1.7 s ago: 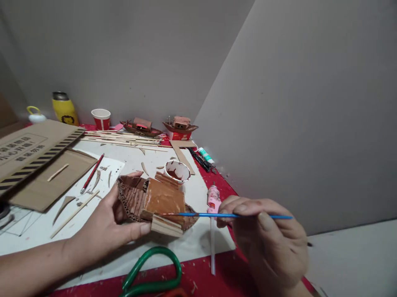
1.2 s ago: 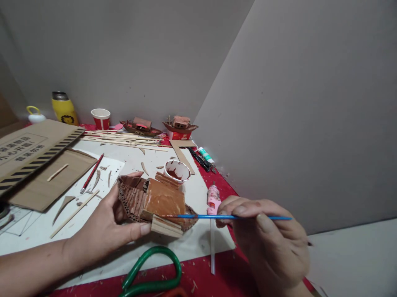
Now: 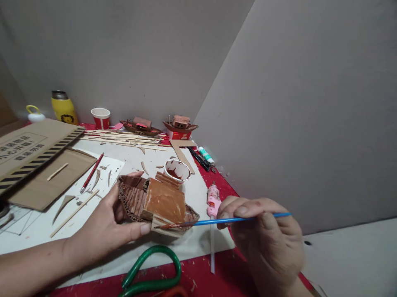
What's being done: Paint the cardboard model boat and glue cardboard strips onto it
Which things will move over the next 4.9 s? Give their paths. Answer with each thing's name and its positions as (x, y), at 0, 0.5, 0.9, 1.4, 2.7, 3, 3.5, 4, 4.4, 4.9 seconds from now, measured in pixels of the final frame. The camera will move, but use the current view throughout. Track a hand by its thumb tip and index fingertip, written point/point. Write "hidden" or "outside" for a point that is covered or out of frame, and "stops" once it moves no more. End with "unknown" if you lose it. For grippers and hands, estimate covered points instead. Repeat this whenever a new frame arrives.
blue paintbrush: (227, 220) (234, 217) (234, 218) (226, 224) (225, 222) (248, 221) (241, 221) (206, 174) (189, 171) (211, 172)
left hand: (152, 223)/(139, 171) (151, 222)/(140, 171) (152, 218)/(139, 169) (151, 214)/(139, 168) (151, 215)/(141, 170) (151, 213)/(141, 170) (150, 213)/(140, 170) (150, 216)/(144, 173) (151, 222)/(149, 180) (149, 214)/(146, 176)
right hand: (262, 214)/(242, 215) (269, 214)/(247, 213) (265, 210)/(246, 211) (254, 231)/(239, 224) (253, 224)/(238, 220) (280, 215)/(260, 219) (269, 217)/(251, 218) (220, 170)/(213, 173) (191, 169)/(187, 171) (222, 166)/(215, 171)

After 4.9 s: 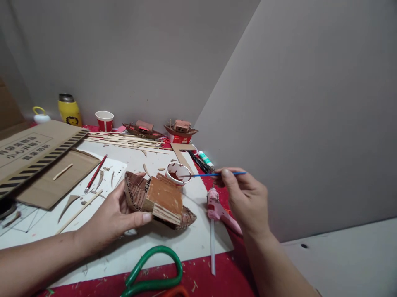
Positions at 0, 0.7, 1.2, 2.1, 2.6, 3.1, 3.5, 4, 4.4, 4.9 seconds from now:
blue paintbrush: (212, 175) (226, 168) (198, 196) (211, 194) (200, 197) (218, 194) (205, 195) (217, 198) (214, 198) (219, 199)
left hand: (154, 213)/(149, 178) (154, 210)/(145, 171) stops
right hand: (222, 169)/(215, 174) (242, 163)/(237, 168) (218, 179)/(213, 186) (229, 177)/(222, 184) (220, 180)/(212, 189) (236, 174)/(230, 184) (227, 179)/(218, 187) (236, 176)/(228, 186) (232, 178)/(224, 187) (236, 179)/(228, 188)

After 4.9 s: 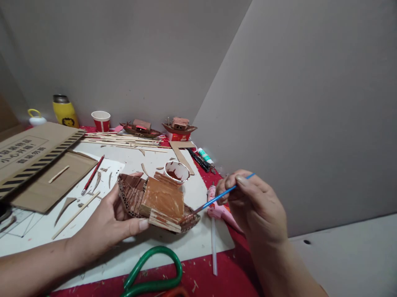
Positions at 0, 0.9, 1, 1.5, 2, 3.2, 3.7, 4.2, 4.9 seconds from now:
blue paintbrush: (218, 197) (212, 197) (209, 197) (213, 198) (212, 199) (215, 201) stops
right hand: (235, 176)/(228, 186) (240, 185)/(227, 191) (236, 185)/(224, 190) (240, 184)/(229, 190) (241, 184)/(229, 191) (242, 188)/(230, 194) (240, 189)/(228, 193) (247, 185)/(233, 194) (245, 187)/(229, 195)

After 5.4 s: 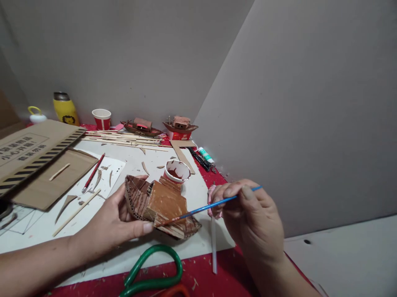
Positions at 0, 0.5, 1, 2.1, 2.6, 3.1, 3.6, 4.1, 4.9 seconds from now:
blue paintbrush: (211, 205) (212, 206) (215, 204) (218, 204) (219, 203) (221, 206) (218, 208) (221, 206) (228, 196)
right hand: (241, 187)/(228, 196) (241, 185)/(228, 195) (242, 180)/(232, 192) (242, 179)/(231, 193) (242, 178)/(232, 193) (241, 179)/(232, 193) (242, 181)/(231, 194) (241, 180)/(232, 195) (252, 178)/(245, 191)

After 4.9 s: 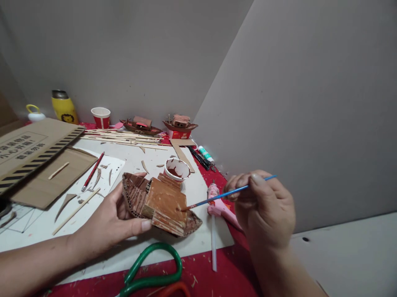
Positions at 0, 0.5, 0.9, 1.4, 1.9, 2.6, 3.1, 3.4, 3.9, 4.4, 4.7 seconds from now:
brown cardboard model boat: (161, 205) (161, 204) (160, 204) (161, 204) (161, 204) (160, 202) (157, 198) stops
blue paintbrush: (228, 194) (227, 200) (230, 203) (233, 204) (232, 204) (223, 200) (233, 199) (228, 201) (232, 200) (238, 202) (233, 201)
left hand: (155, 219)/(148, 177) (155, 219)/(145, 172) (153, 215)/(146, 172) (155, 218)/(147, 176) (155, 217)/(147, 176) (154, 215)/(146, 173) (153, 211)/(139, 165) (151, 211)/(137, 165) (152, 210)/(137, 165) (153, 210)/(139, 165) (153, 211)/(142, 167)
right hand: (252, 175)/(245, 189) (248, 177)/(239, 193) (252, 176)/(243, 192) (256, 179)/(247, 195) (257, 179)/(246, 195) (249, 176)/(235, 192) (263, 175)/(247, 194) (262, 181)/(241, 196) (267, 179)/(253, 196) (269, 179)/(256, 197) (269, 182)/(249, 196)

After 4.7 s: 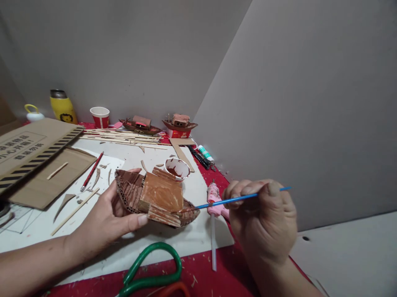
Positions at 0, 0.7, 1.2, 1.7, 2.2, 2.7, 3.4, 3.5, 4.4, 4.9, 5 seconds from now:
brown cardboard model boat: (157, 199) (156, 197) (156, 196) (156, 198) (156, 198) (155, 197) (158, 205) stops
blue paintbrush: (232, 200) (235, 202) (241, 194) (238, 196) (244, 195) (245, 200) (231, 206) (226, 208) (226, 206) (226, 203) (225, 203)
left hand: (152, 211)/(141, 167) (151, 210)/(137, 165) (150, 208)/(137, 165) (152, 210)/(141, 167) (148, 208)/(138, 165) (148, 208)/(137, 166) (153, 224)/(142, 174) (152, 225)/(142, 174) (154, 226)/(143, 175) stops
right hand: (269, 182)/(248, 195) (259, 183)/(247, 199) (271, 181)/(255, 192) (268, 186)/(252, 194) (273, 184)/(259, 193) (273, 185)/(257, 196) (270, 186)/(247, 197) (261, 190)/(240, 199) (256, 189)/(238, 198) (251, 189)/(236, 195) (252, 186)/(236, 196)

